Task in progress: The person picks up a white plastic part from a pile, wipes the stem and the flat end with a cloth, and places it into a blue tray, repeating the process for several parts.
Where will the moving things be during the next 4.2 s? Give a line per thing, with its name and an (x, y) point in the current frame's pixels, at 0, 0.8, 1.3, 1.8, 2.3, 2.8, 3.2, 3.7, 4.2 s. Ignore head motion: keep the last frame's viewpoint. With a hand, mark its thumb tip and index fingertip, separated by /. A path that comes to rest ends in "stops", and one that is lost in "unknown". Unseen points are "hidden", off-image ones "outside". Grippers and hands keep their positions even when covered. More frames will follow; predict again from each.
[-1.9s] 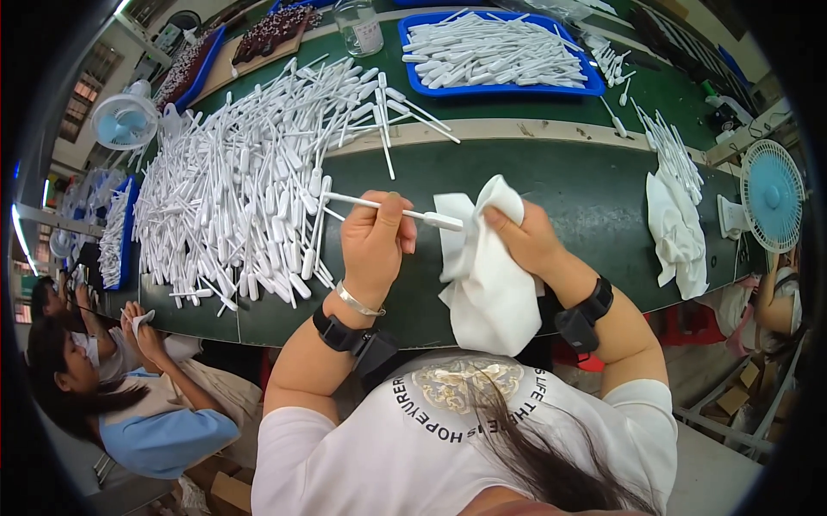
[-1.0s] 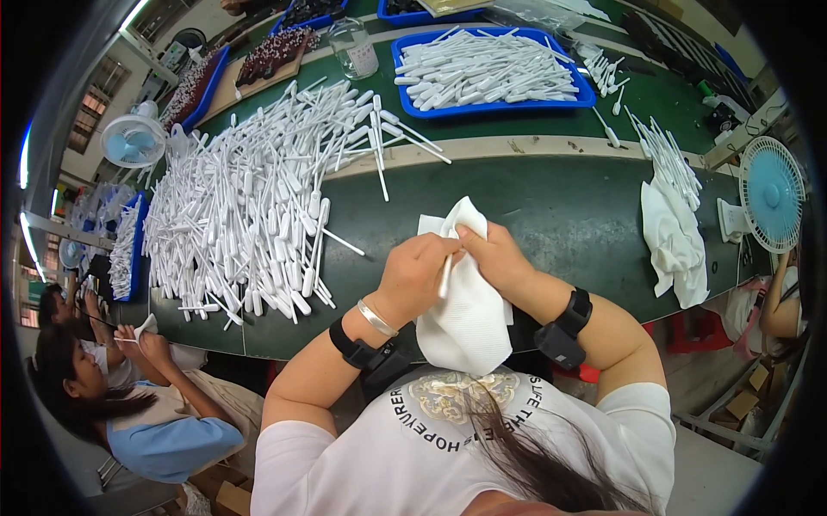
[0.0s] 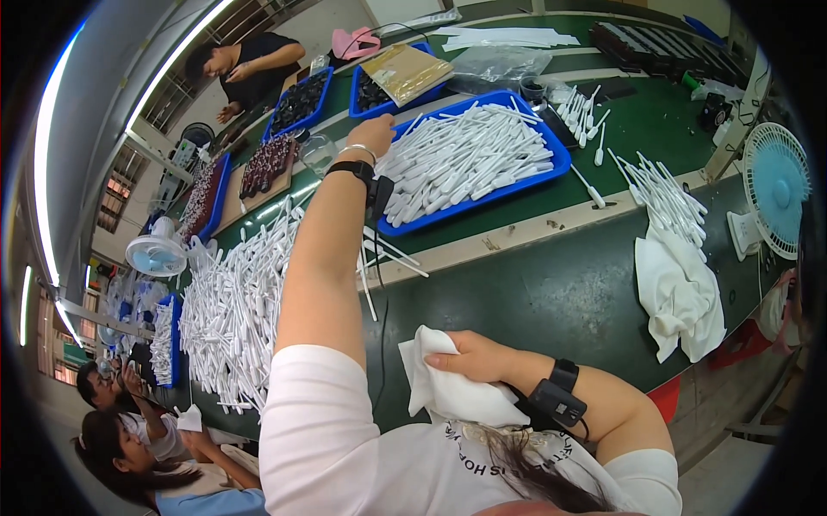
white wiping cloth: (455, 384) (456, 392) (455, 393) (461, 392) (461, 389) (448, 399) (471, 399) (474, 394) (485, 391)
white plastic stem part: hidden hidden hidden (383, 318) (406, 322) (444, 330) (465, 326) (457, 339) (459, 346)
left hand: (394, 131)/(389, 131) (308, 342)/(302, 337) (297, 337)/(292, 343) (389, 349)/(397, 349) (406, 355)/(413, 354) (442, 363)/(442, 355) (458, 368)/(462, 366) (439, 355)/(451, 372) (443, 361)/(454, 378)
right hand: (429, 361)/(421, 355) (436, 350)/(431, 350) (436, 352)/(430, 348) (447, 353)/(435, 347) (456, 342)/(444, 336) (436, 354)/(430, 344) (455, 349)/(452, 336) (466, 339)/(461, 326) (479, 319)/(469, 315)

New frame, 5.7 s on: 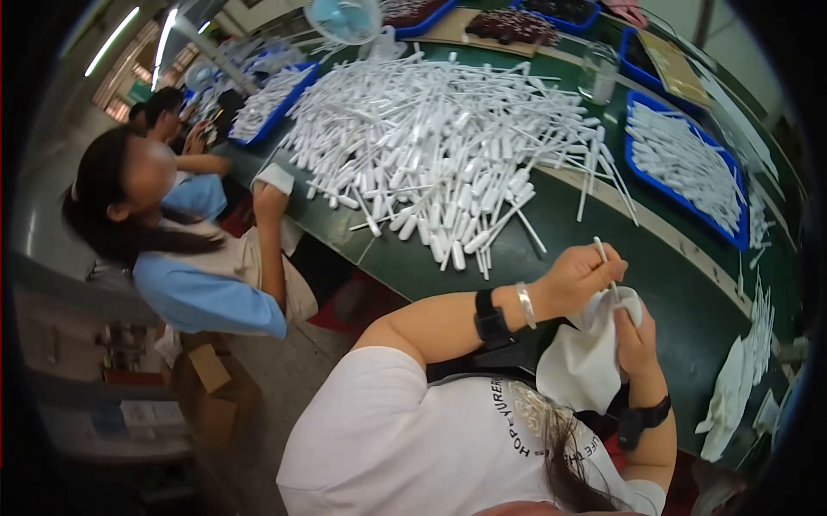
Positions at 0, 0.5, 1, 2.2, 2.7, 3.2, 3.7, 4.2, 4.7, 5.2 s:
white wiping cloth: (587, 355) (585, 360) (581, 352) (585, 358) (600, 334) (604, 336) (602, 336) (604, 338) (610, 336) (613, 333)
white plastic stem part: (610, 277) (611, 281) (601, 281) (627, 296) (677, 111) (659, 117) hidden hidden hidden hidden
left hand: (617, 269)/(618, 279) (620, 297)/(623, 296) (618, 293)/(611, 296) (621, 305)/(630, 302) (669, 116)/(663, 110) (655, 120)/(649, 111) (516, 204)/(512, 203) (479, 250)/(458, 244) (598, 284)/(597, 296) (606, 286)/(604, 299)
right hand: (616, 312)/(611, 300) (618, 311)/(613, 300) (615, 301)/(613, 287) (624, 286)/(606, 289) (622, 284)/(606, 282) (620, 283)/(605, 285) (630, 283)/(615, 281) (637, 286)/(623, 281) (648, 284)/(631, 276) (648, 286)/(634, 279)

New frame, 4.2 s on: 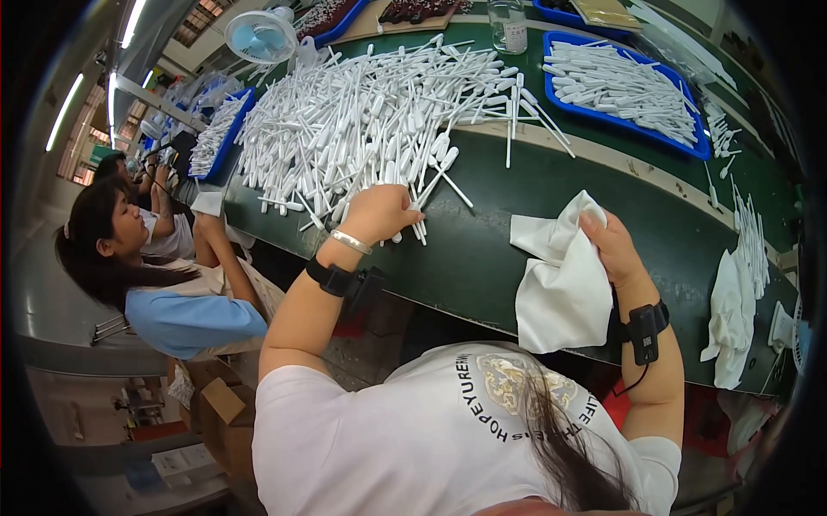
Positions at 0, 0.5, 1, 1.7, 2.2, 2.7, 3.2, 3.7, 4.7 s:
white wiping cloth: (563, 277) (569, 273) (571, 270) (582, 259) (588, 263) (602, 263) (590, 261) (561, 266) (556, 305)
white plastic stem part: hidden (541, 189) (553, 192) (566, 225) (575, 251) (582, 250) (572, 224) (597, 213) (537, 210)
left hand: (417, 220)/(397, 218) (534, 221)/(538, 235) (547, 223)/(551, 237) (559, 256)/(563, 256) (553, 246)/(563, 271) (558, 249)/(563, 276) (543, 216)/(548, 240) (572, 241)/(572, 249) (544, 203)/(545, 216)
right hand: (584, 215)/(570, 215) (596, 211)/(577, 207) (598, 213)/(582, 210) (612, 214)/(606, 206) (617, 223)/(606, 210) (635, 214)/(621, 208) (641, 202)/(617, 196) (588, 231)/(581, 224) (576, 245)/(563, 244)

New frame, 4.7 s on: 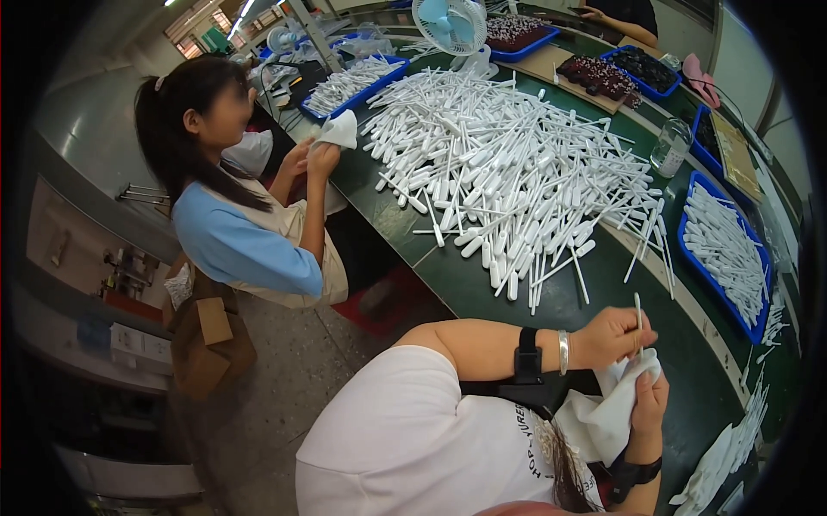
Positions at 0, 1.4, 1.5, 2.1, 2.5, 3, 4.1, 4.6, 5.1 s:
white wiping cloth: (605, 413) (605, 404) (604, 403) (606, 402) (611, 393) (617, 386) (628, 397) hidden hidden
white plastic stem part: (641, 335) (639, 338) (634, 335) (638, 334) (730, 184) hidden hidden hidden hidden
left hand: (650, 333)/(643, 342) (645, 341)/(641, 348) (642, 335)/(638, 343) (650, 346)/(652, 340) (722, 197)/(719, 189) (701, 182)/(701, 181) (385, 447)/(529, 501) (504, 279)/(505, 265) (514, 286)/(509, 270)
right hand: (646, 373)/(634, 366) (639, 375)/(640, 362) (639, 374)/(640, 360) (641, 355)/(627, 351) (630, 357)/(619, 353) (627, 359)/(616, 359) (657, 357)/(646, 350) unknown

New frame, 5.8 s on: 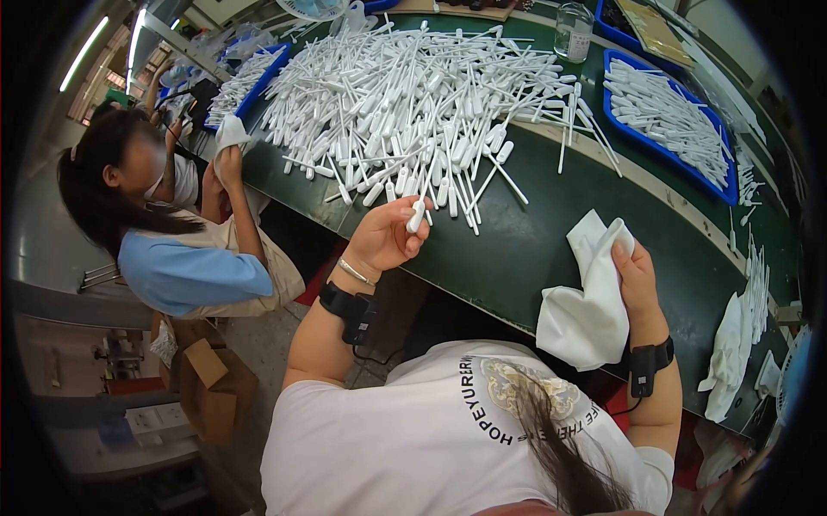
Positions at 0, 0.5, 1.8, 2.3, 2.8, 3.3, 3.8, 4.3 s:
white wiping cloth: (589, 299) (591, 281) (601, 291) (592, 284) (601, 283) (630, 263) (606, 271) (584, 280)
white plastic stem part: (423, 196) (573, 224) (620, 226) (620, 236) (634, 234) (626, 247) (629, 259) (622, 222)
left hand: (410, 209)/(428, 203) (555, 249)/(564, 255) (600, 259)/(596, 267) (601, 262)/(603, 263) (604, 249)/(608, 266) (598, 245)/(597, 267) (599, 259)/(604, 280) (582, 230)/(586, 226)
right hand: (617, 242)/(602, 237) (647, 233)/(616, 217) (623, 250)/(607, 243) (606, 244)/(600, 233) (637, 239)/(626, 229) (680, 235)/(667, 222) (620, 274)/(618, 259) (607, 239)/(606, 224)

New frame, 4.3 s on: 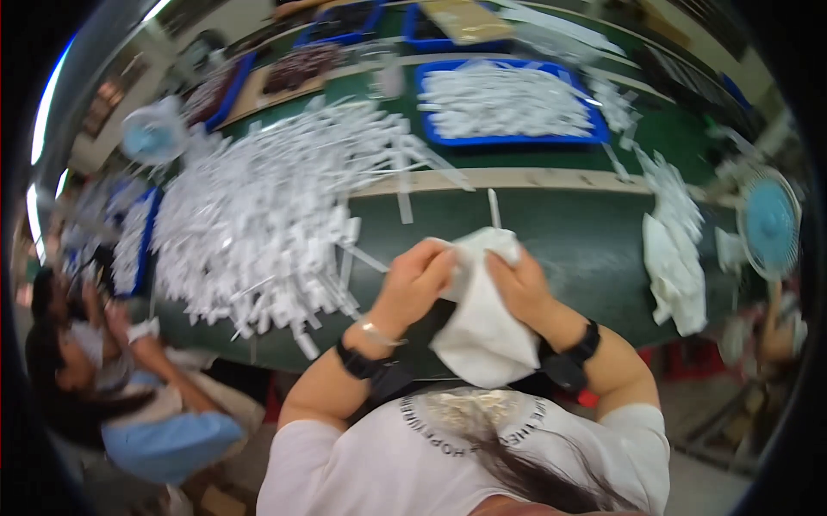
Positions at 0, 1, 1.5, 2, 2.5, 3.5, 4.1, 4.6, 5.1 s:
white wiping cloth: (483, 312) (503, 339) (499, 336) (492, 328) (501, 298) (503, 296) (496, 292) (497, 284) (493, 291)
white plastic stem part: (498, 240) (477, 260) (468, 233) (469, 241) (444, 225) (454, 224) (481, 70) hidden hidden
left hand: (460, 269)/(466, 260) (481, 249)/(479, 261) (491, 258)/(489, 257) (478, 261)/(480, 254) (457, 246)/(472, 252) (435, 227)/(436, 211) (477, 80)/(477, 73) (341, 267)/(341, 258) (308, 340)/(294, 346)
right hand: (489, 264)/(483, 249) (493, 278)/(490, 270) (505, 261)/(492, 259) (516, 245)/(499, 248) (533, 238)/(508, 233) (523, 229)/(516, 232) (512, 238)/(522, 243) (529, 225)/(518, 216) (528, 234)/(512, 222)

